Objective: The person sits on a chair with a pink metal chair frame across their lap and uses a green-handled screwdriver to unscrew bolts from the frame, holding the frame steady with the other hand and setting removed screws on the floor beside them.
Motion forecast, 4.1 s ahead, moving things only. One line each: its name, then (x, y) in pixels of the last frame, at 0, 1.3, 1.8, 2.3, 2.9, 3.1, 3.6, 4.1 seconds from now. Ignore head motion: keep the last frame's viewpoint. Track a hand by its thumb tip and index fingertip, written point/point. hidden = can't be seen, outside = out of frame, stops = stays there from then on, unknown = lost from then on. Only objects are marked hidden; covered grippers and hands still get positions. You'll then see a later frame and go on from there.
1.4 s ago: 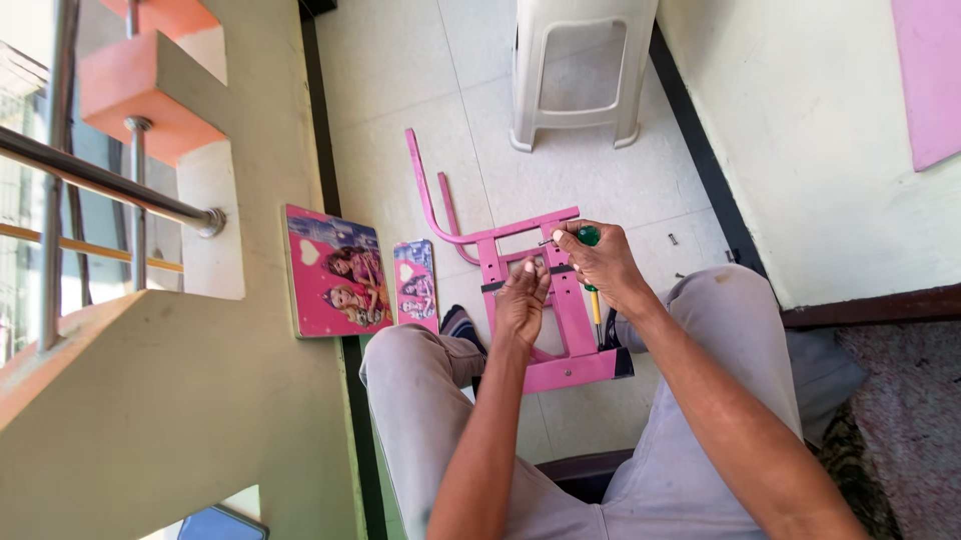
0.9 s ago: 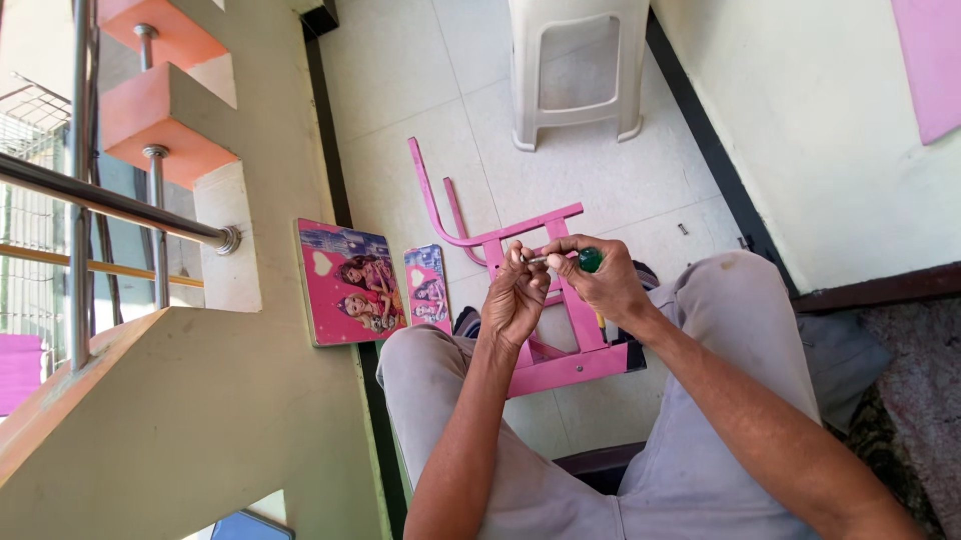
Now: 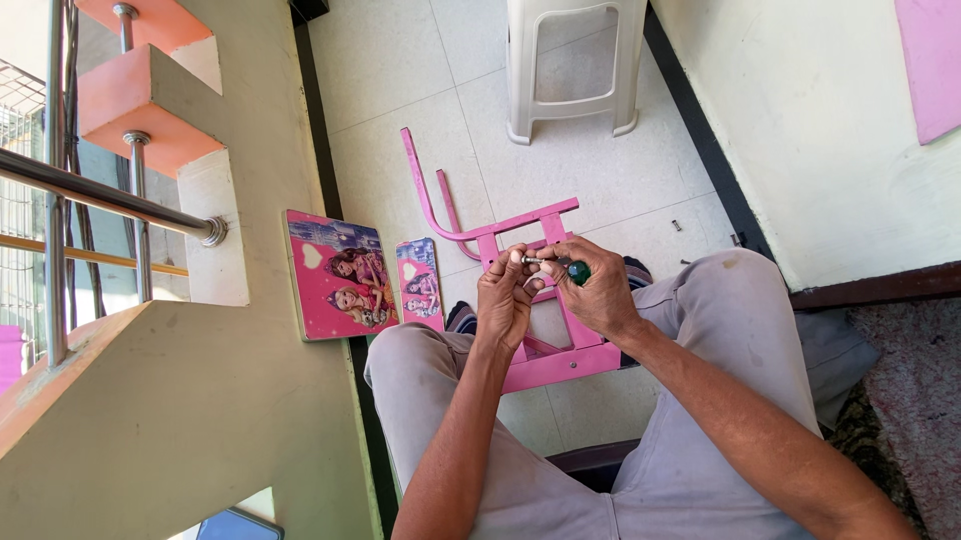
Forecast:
left hand: (513, 256)/(524, 249) (527, 266)/(533, 253) (534, 268)/(534, 251) (525, 262)/(527, 247) (528, 263)/(529, 248) (529, 264)/(530, 249) (536, 265)/(532, 248) (542, 270)/(534, 247)
right hand: (540, 269)/(540, 259) (548, 261)/(557, 266) (554, 257)/(561, 265) (543, 271)/(548, 251) (547, 268)/(556, 246) (547, 264)/(553, 252) (548, 264)/(552, 253) (563, 257)/(557, 266)

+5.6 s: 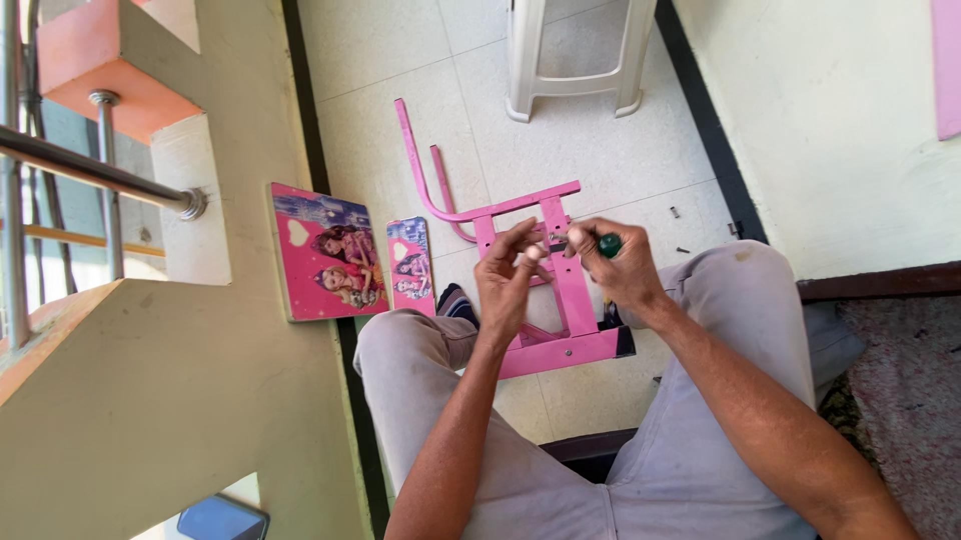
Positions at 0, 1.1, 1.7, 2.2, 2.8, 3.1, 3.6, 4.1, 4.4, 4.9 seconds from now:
green-handled screwdriver: (608, 252) (662, 213) (701, 215) (775, 200) (593, 304) (609, 306) (549, 307) (518, 304) (515, 301) (508, 302)
pink metal chair frame: (538, 280) (538, 280) (538, 280) (502, 331) (513, 322) (515, 319) (520, 318) (514, 316) (512, 315) (501, 315)
small metal bolt with nut: (559, 239) hidden (643, 225) stops
left hand: (537, 249)/(534, 224) (439, 374)/(444, 363) (400, 378)/(396, 371) (499, 326)/(507, 330) (506, 304)/(517, 304) (505, 298)/(514, 299) (508, 295)/(523, 297) (515, 298)/(525, 295) stops
right hand: (569, 236)/(563, 247) (648, 217)/(649, 211) (686, 214)/(691, 210) (746, 177)/(763, 174) (579, 271)/(583, 268) (595, 275)/(597, 271) (532, 292)/(528, 291) (497, 311)/(499, 307) stops

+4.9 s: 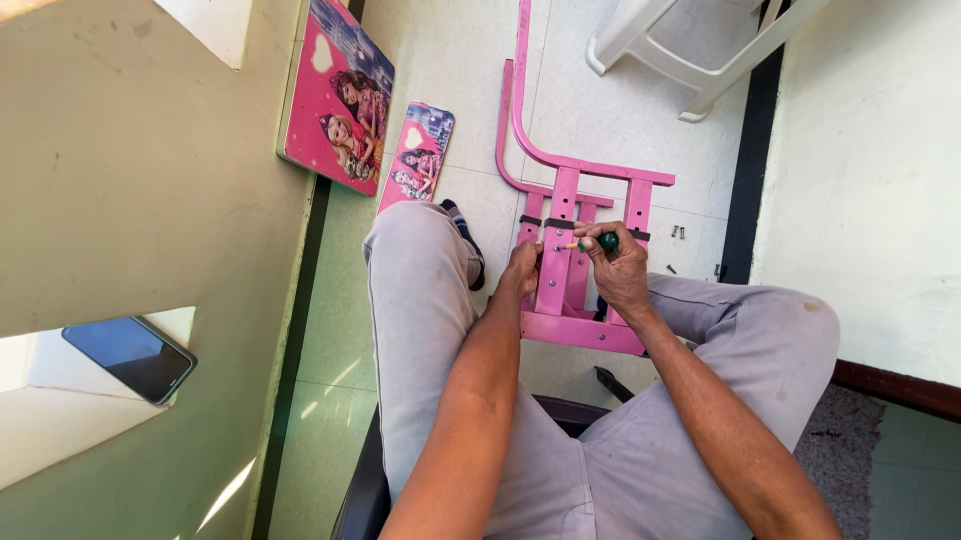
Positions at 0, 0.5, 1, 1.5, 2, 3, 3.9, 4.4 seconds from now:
green-handled screwdriver: (595, 243) (593, 244) (595, 246) (594, 240) (572, 243) (579, 255) (581, 258) hidden
pink metal chair frame: (578, 252) (578, 254) (579, 251) (579, 255) (570, 234) (596, 259) stops
right hand: (581, 243)/(585, 239) (582, 241)/(587, 237) (576, 246)/(580, 243) (577, 240)/(591, 234) (579, 244)/(596, 254) (583, 254)/(603, 263) (600, 262)/(605, 266) (580, 259)/(593, 268)

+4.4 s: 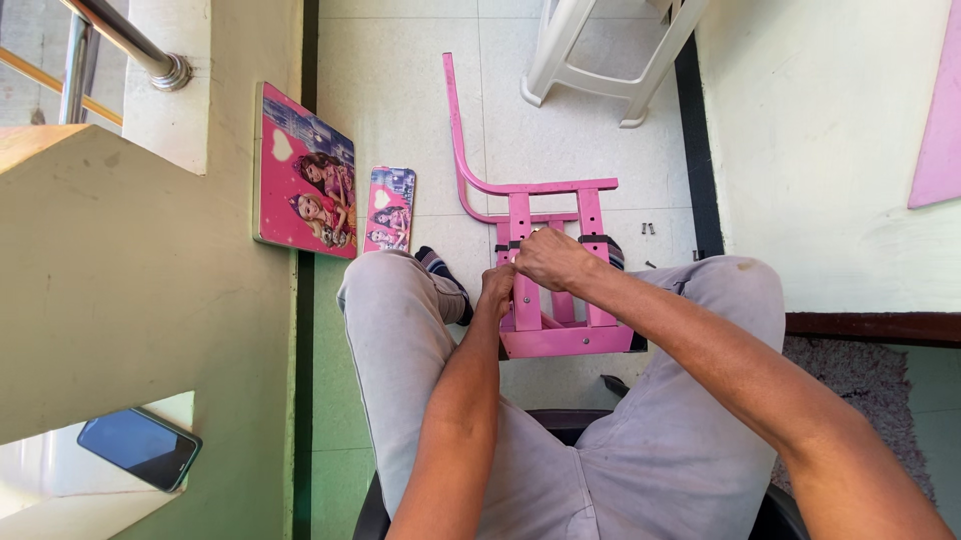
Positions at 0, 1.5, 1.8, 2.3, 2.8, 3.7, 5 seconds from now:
right hand: (533, 261)/(547, 266) (525, 261)/(534, 251) (536, 252)/(537, 239) (525, 263)/(517, 245) (531, 258)/(525, 241) (541, 252)/(533, 238) (534, 258)/(535, 237)

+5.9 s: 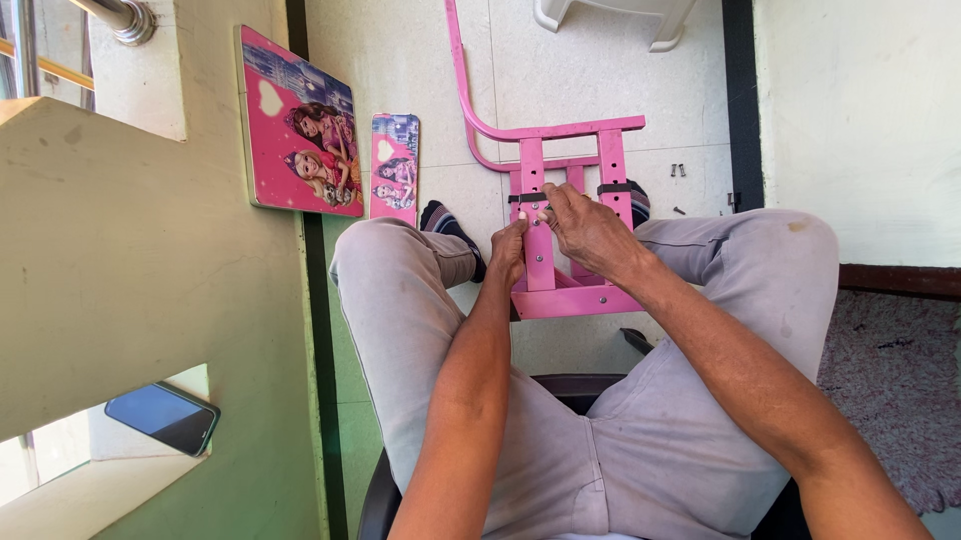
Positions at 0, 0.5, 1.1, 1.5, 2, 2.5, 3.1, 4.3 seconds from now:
right hand: (543, 219)/(546, 192) (560, 214)/(559, 211) (542, 226)/(540, 205) (542, 219)/(546, 200) (539, 232)/(533, 211) (539, 224)/(544, 207) stops

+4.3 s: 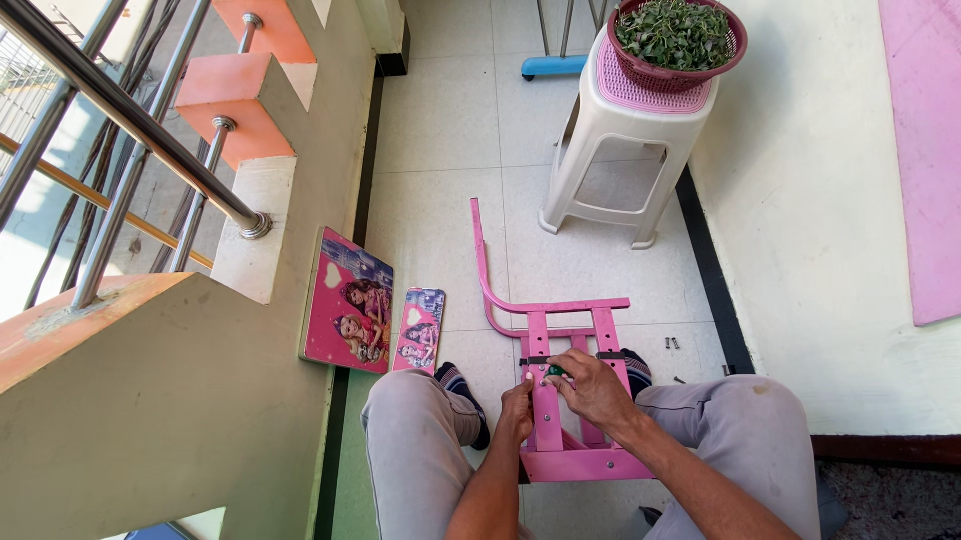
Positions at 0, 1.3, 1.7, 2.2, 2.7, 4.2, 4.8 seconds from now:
right hand: (551, 381)/(547, 361) (548, 386)/(540, 367) (557, 387)/(540, 363) (554, 380)/(541, 355) (549, 379)/(554, 375) (543, 395)/(554, 387) (542, 393)/(552, 384)

